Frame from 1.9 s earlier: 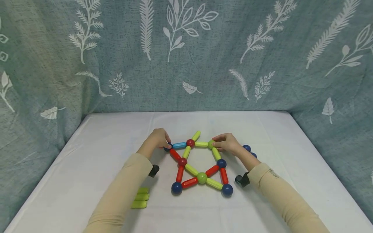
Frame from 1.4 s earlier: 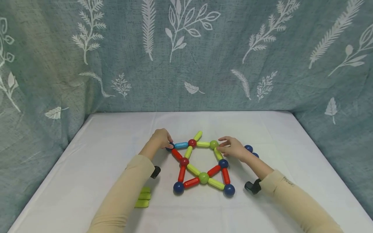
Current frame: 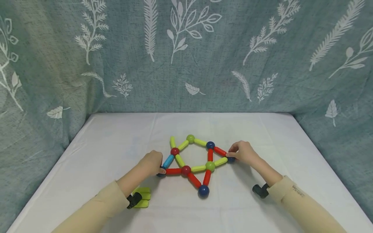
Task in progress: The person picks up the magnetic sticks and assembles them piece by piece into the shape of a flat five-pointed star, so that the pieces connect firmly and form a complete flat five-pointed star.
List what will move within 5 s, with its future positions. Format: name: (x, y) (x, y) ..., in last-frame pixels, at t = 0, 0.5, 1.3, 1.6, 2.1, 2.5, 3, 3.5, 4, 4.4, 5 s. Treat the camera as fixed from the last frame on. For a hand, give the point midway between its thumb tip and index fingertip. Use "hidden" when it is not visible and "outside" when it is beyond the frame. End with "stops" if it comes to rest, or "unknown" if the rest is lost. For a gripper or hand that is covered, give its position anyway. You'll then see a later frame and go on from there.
magnetic stick and ball star assembly: (195, 159) (197, 160) (198, 160) (198, 160) (198, 160) (198, 160) (198, 160) (198, 160) (198, 159) (203, 162) (205, 166)
lime green magnetic stick: (143, 190) (143, 190) (143, 190) (143, 190) (152, 165) (174, 139) (178, 143) (178, 143) (183, 138) (200, 137) (207, 139)
left hand: (157, 169) (166, 180) (135, 184) (134, 188) (145, 164) (165, 139) (168, 141) (166, 154) (161, 172) (164, 155) (166, 151)
right hand: (219, 153) (220, 146) (221, 145) (221, 146) (222, 145) (222, 145) (222, 145) (222, 145) (224, 156) (228, 177) (225, 189)

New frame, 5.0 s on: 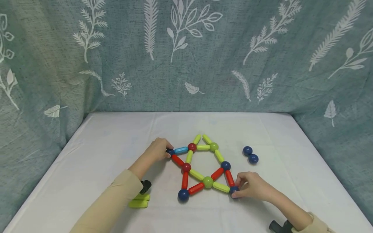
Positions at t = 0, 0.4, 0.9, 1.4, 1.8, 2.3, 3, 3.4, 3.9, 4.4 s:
dark blue magnetic ball: (248, 151) (248, 151) (248, 151) (245, 151) (242, 148) (214, 130) (202, 132) (202, 132) (202, 132) (195, 131)
right hand: (225, 189) (226, 187) (237, 147) (237, 147) (233, 145) (207, 129) (196, 131) (202, 133) (219, 188) (220, 181)

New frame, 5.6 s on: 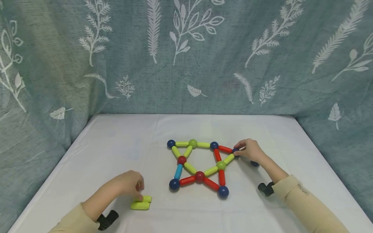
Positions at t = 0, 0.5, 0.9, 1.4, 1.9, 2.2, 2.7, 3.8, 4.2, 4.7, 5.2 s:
lime green magnetic stick: (182, 144) (182, 144) (182, 144) (182, 144) (182, 144) (182, 144) (182, 144) (182, 144) (182, 144) (176, 148) (171, 159)
lime green magnetic stick: (145, 199) (144, 198) (149, 192) (171, 145) (197, 133) (198, 134) (197, 135) (197, 135) (197, 135) (190, 136) (176, 142)
dark blue magnetic ball: (171, 144) (171, 144) (171, 144) (171, 144) (171, 144) (171, 144) (171, 144) (170, 144) (170, 145) (164, 151) (161, 169)
left hand: (139, 190) (133, 196) (138, 190) (162, 146) (187, 135) (188, 137) (186, 137) (166, 142) (166, 141) (160, 148) (157, 166)
right hand: (225, 150) (224, 149) (224, 149) (224, 149) (225, 148) (225, 149) (225, 149) (218, 165) (213, 186) (218, 180) (222, 161)

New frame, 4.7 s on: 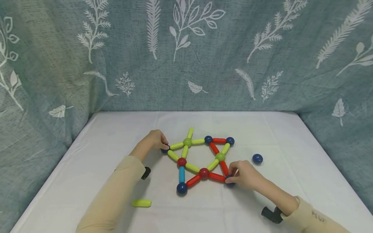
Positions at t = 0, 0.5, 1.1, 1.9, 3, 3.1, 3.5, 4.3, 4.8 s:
lime green magnetic stick: (177, 146) (172, 157) (178, 169) stops
lime green magnetic stick: (191, 133) (177, 139) (174, 150) stops
lime green magnetic stick: (142, 203) (142, 203) (142, 203) (146, 203) (159, 161) (165, 150) (180, 139) stops
dark blue magnetic ball: (165, 149) (162, 167) (173, 183) stops
left hand: (161, 146) (158, 163) (169, 181) (143, 196) (151, 160) (157, 150) (171, 139) (169, 142) (173, 179)
right hand: (219, 177) (223, 158) (225, 147) (224, 144) stops

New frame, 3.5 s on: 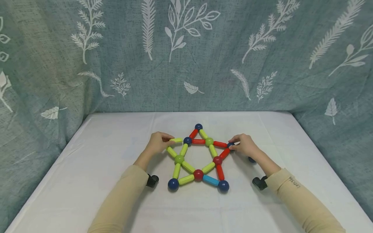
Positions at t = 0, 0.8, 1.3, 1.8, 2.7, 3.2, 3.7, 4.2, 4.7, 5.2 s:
lime green magnetic stick: (177, 171) (177, 171) (177, 171) (169, 163) (176, 149) (179, 148) stops
lime green magnetic stick: (172, 152) (172, 152) (172, 152) (170, 144) (190, 137) (195, 137) stops
lime green magnetic stick: (177, 140) (177, 142) (177, 142) (178, 137) (202, 137) (206, 138) stops
dark blue magnetic ball: (173, 184) (173, 184) (172, 183) (162, 173) (165, 150) (168, 149) stops
dark blue magnetic ball: (252, 160) (252, 160) (252, 160) (252, 160) (252, 160) (252, 160) (253, 158) (249, 154) (223, 130) (203, 126)
left hand: (167, 140) (165, 143) (169, 180) (159, 173) (160, 148) (163, 147) stops
right hand: (221, 144) (220, 144) (220, 144) (219, 151) (217, 188) (226, 174) (245, 156) (240, 152) (216, 129) (197, 126)

